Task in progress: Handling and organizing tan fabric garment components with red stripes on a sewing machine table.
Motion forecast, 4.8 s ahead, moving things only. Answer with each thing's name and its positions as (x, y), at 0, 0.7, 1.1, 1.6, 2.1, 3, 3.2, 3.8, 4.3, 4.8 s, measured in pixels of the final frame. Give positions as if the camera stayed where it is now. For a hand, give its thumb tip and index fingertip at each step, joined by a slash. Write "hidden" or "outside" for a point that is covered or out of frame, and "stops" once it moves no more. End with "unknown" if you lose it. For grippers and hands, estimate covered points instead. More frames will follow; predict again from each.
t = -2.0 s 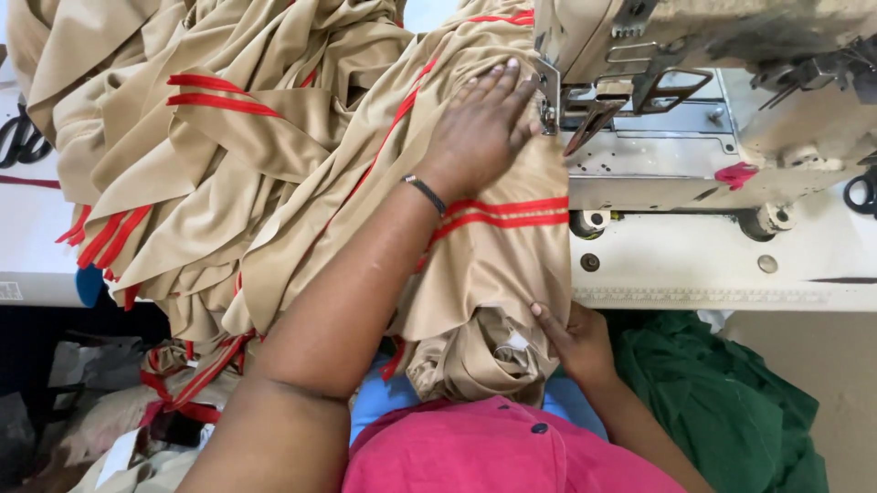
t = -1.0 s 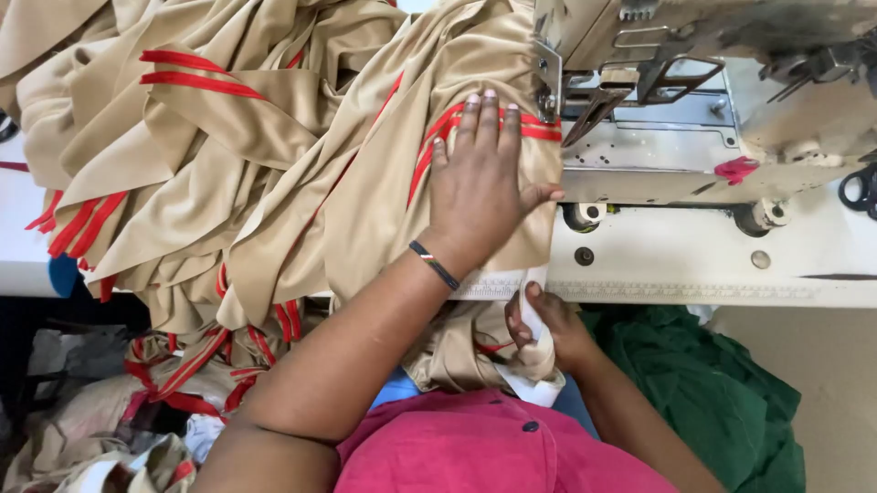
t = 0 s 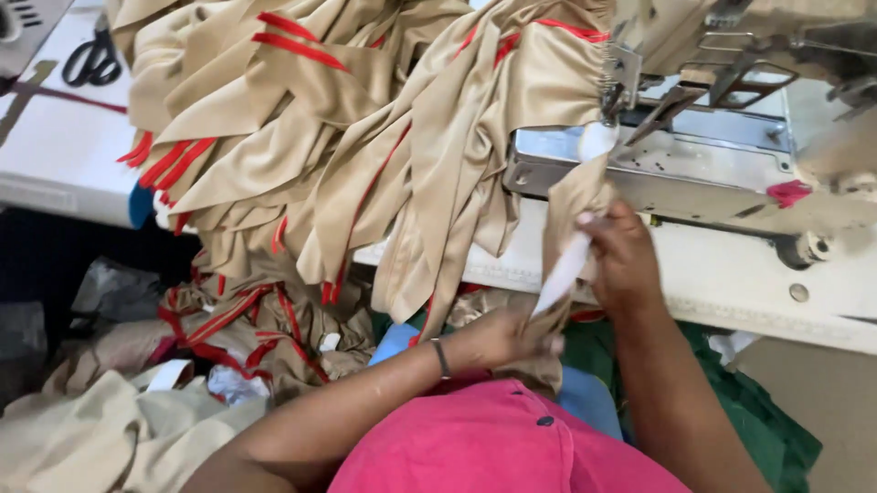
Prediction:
tan fabric panel with red stripes: (555, 281) (598, 364) (638, 278) (519, 251) (499, 228) (529, 209) (491, 239) (457, 231) (453, 229) (520, 183)
white elastic band: (569, 260) (625, 192) (661, 149) (621, 141) (630, 144) (583, 324) (579, 330) (567, 349) (572, 351) (552, 319)
left hand: (538, 298)/(534, 277) (588, 363)/(645, 311) (567, 294)/(579, 269) (475, 165)/(487, 140) (426, 24)/outside (592, 112)/(598, 94) (581, 124)/(564, 87) (624, 179)/(596, 118) (622, 181)/(593, 114) (625, 153)/(614, 69)
right hand: (573, 224)/(574, 213) (602, 269)/(591, 264) (687, 229)/(678, 195) (568, 295)/(564, 279) (579, 297)/(566, 260) (561, 260)/(553, 249) (541, 306)/(531, 294) (545, 265)/(542, 282) (550, 266)/(544, 280) (531, 321)/(506, 331)

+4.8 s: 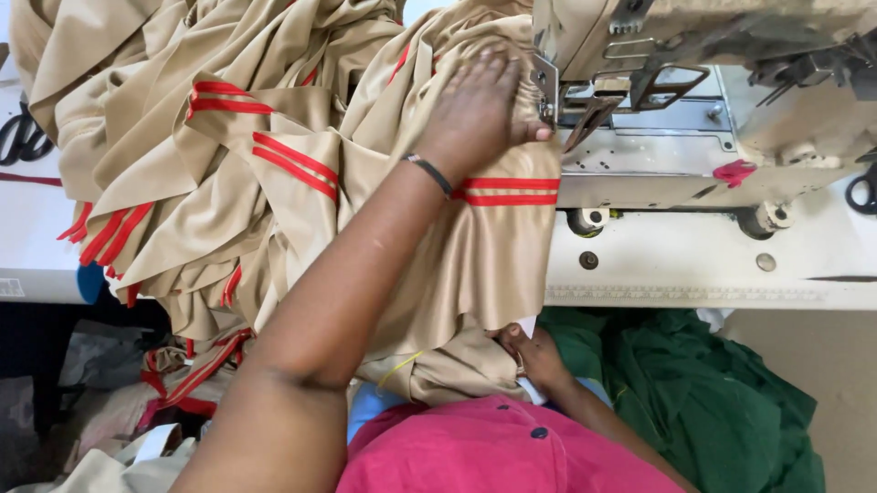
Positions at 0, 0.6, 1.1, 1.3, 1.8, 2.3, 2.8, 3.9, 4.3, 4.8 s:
tan fabric panel with red stripes: (473, 199) (421, 124) (468, 90) (462, 71) (462, 71) (462, 71) (462, 71) (462, 71) (462, 71) hidden
tan fabric panel with red stripes: (459, 370) (507, 329) (509, 275) (496, 278) (465, 296) (408, 187) (486, 216) (427, 212) (429, 200) (408, 117)
white elastic band: (526, 329) (544, 237) (541, 177) (535, 180) (539, 156) (550, 348) (475, 361) (475, 361) (516, 326) (504, 183)
left hand: (568, 154)/(544, 73) (537, 104)/(512, 57) (459, 88)/(456, 67) (484, 246)/(468, 208) (442, 384)/(439, 364) (156, 119)/(169, 65) (502, 128)/(502, 119) (568, 191)/(523, 115) (540, 167)/(525, 173) (525, 86)/(516, 48)
right hand: (511, 329)/(490, 341) (551, 244)/(530, 290) (535, 257)/(545, 256) (504, 301)/(501, 280) (447, 372)/(437, 359) (580, 330)/(562, 317) (576, 203)/(571, 192) (530, 315)/(518, 331) (522, 312)/(496, 343) (543, 220)/(518, 259)

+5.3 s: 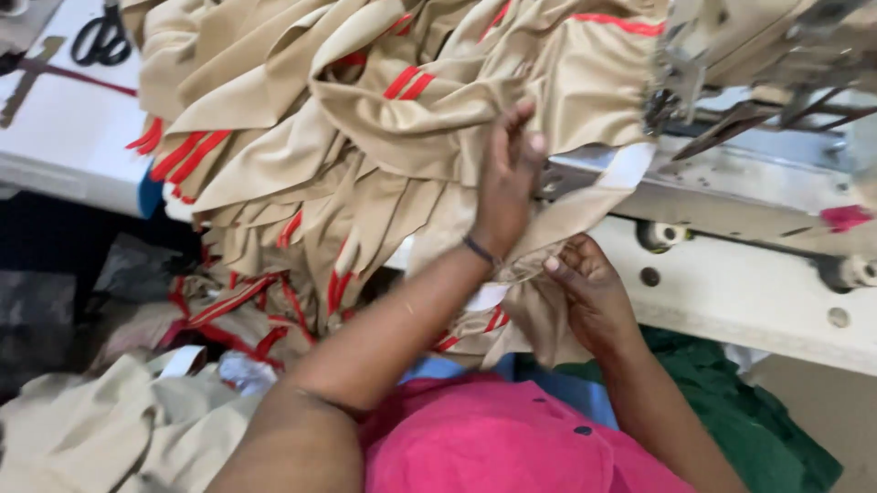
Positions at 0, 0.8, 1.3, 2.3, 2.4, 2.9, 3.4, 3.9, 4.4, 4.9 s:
tan fabric panel with red stripes: (548, 75) (574, 46) (574, 46) (574, 46) (574, 46) (574, 46) hidden hidden hidden hidden
tan fabric panel with red stripes: (534, 274) (543, 459) (474, 206) (524, 273) (477, 228) (542, 246) (502, 169) (580, 101) (616, 44) (616, 44)
tan fabric panel with red stripes: hidden hidden hidden hidden hidden hidden (484, 352) (543, 284) (576, 232) (558, 200)
white elastic band: (626, 167) (650, 306) (658, 352) hidden hidden hidden (594, 310) (641, 192) (629, 162) (519, 290)
left hand: (535, 131)/(536, 104) (357, 238)/(369, 207) unknown
right hand: (555, 255)/(561, 246) (523, 376)/(502, 367) (602, 354)/(590, 344) (553, 322)/(546, 310) (555, 312)/(548, 306) (553, 324)/(542, 349) (582, 307)/(545, 337) (639, 192)/(593, 219) (582, 224)/(580, 208) (677, 233)/(682, 228)

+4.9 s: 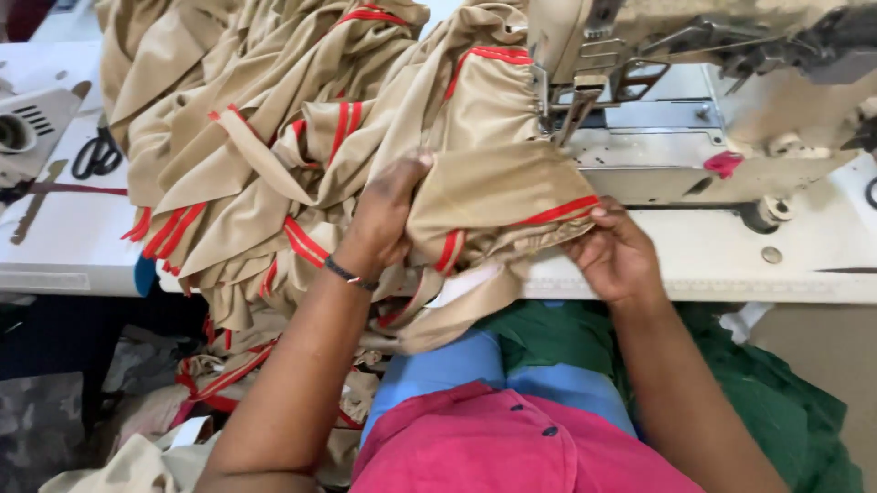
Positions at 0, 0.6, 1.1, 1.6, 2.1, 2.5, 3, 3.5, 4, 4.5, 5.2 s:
tan fabric panel with red stripes: (486, 205) (394, 298) (423, 215) (429, 226) (429, 234) (405, 238) (397, 209) (386, 166) (458, 112) (443, 99) (443, 99)
tan fabric panel with red stripes: hidden hidden hidden hidden hidden hidden hidden (524, 288) (493, 269) (489, 250) (458, 289)
white elastic band: (463, 285) (537, 294) (588, 301) hidden hidden hidden (531, 320) (552, 212) (533, 180) (525, 164) (524, 161)
left hand: (479, 190)/(479, 187) (220, 339)/(266, 319) (361, 87)/(360, 62) (540, 127)/(517, 130) (526, 152)/(508, 115) (555, 194)/(517, 134) (546, 189)/(514, 162) (522, 94)/(509, 63) (443, 156)/(442, 143) (468, 234)/(468, 235) (404, 350)/(407, 290)
right hand: (600, 214)/(602, 209) (544, 312)/(532, 288) (590, 327)/(581, 283) (541, 288)/(512, 294) (519, 316)/(512, 304) (525, 313)/(515, 329) (525, 310)/(504, 332) (556, 202)/(529, 236) (557, 270)/(548, 272) (472, 247)/(482, 221) (504, 305)/(494, 318)

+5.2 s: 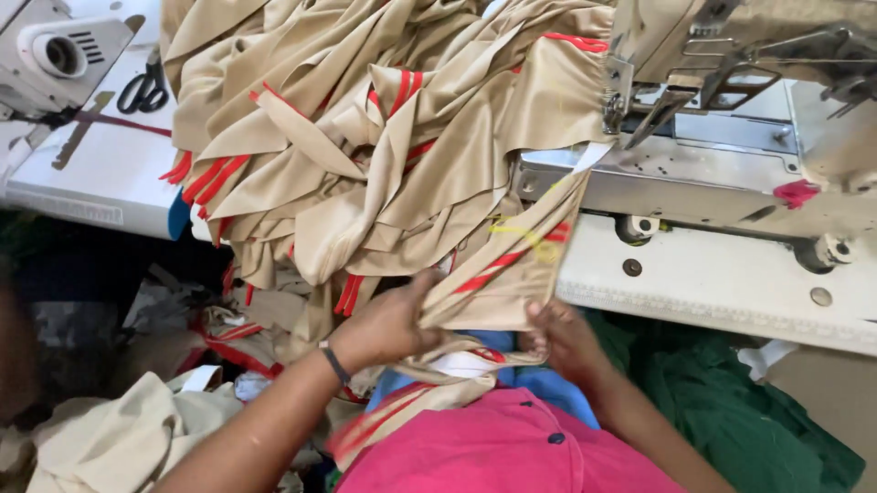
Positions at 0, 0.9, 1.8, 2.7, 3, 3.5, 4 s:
tan fabric panel with red stripes: (493, 281) (438, 177) (466, 252) (425, 213) (426, 189) (418, 155) (547, 63)
tan fabric panel with red stripes: hidden hidden hidden (482, 351) (481, 347) (557, 287) (525, 289)
white elastic band: (592, 157) (583, 321) hidden hidden (576, 315) (602, 200) (588, 172)
left hand: (438, 335)/(446, 274) (424, 28)/(429, 19) (584, 112)/(573, 113) (577, 171)/(573, 110) (607, 177)/(567, 110) (581, 62)/(573, 61) (522, 219)/(523, 210)
right hand: (540, 304)/(528, 316) (620, 314)/(615, 311) (548, 315)/(543, 302) (548, 312)/(545, 350) (570, 311)/(540, 333) (605, 198)/(572, 219) (542, 271)/(542, 253)

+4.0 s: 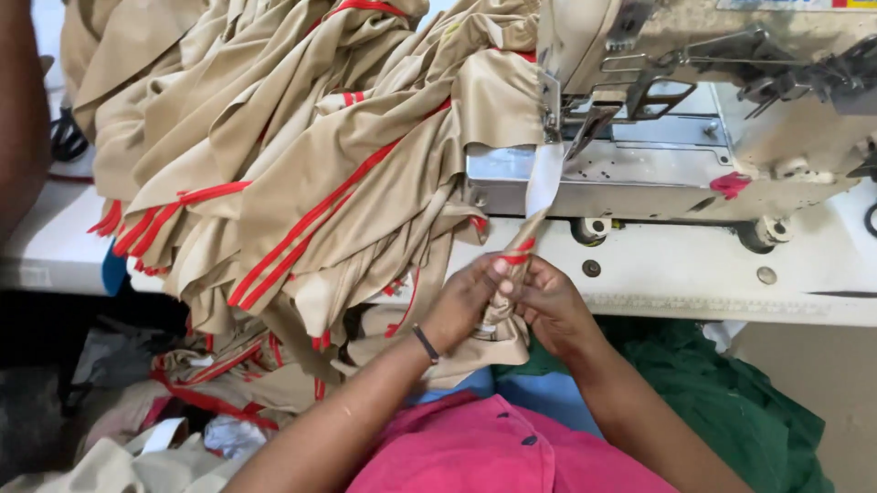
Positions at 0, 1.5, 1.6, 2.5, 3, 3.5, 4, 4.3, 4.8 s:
tan fabric panel with red stripes: (496, 301) (478, 225) (470, 248) (421, 248) (425, 210) (401, 160) (474, 100) (465, 102) (465, 102)
tan fabric panel with red stripes: hidden (465, 359) (465, 359) (465, 359) (465, 359) (494, 283) (500, 319) (486, 255) (468, 265)
white elastic band: (544, 178) (565, 361) (563, 358) (545, 339) (536, 330) (555, 226) (549, 175) (543, 163) (544, 154)
left hand: (485, 233)/(485, 222) (512, 159)/(499, 126) (528, 157)/(514, 138) (569, 198)/(530, 135) (552, 190)/(518, 150) (536, 96)/(522, 64) (467, 136)/(460, 116) (477, 229)/(479, 230) (356, 285)/(348, 252)
right hand: (511, 280)/(510, 261) (571, 248)/(565, 233) (535, 304)/(536, 267) (530, 304)/(518, 331) (532, 306)/(505, 333) (552, 207)/(524, 233) (534, 259)/(548, 247) (505, 255)/(507, 230) (512, 300)/(498, 276)

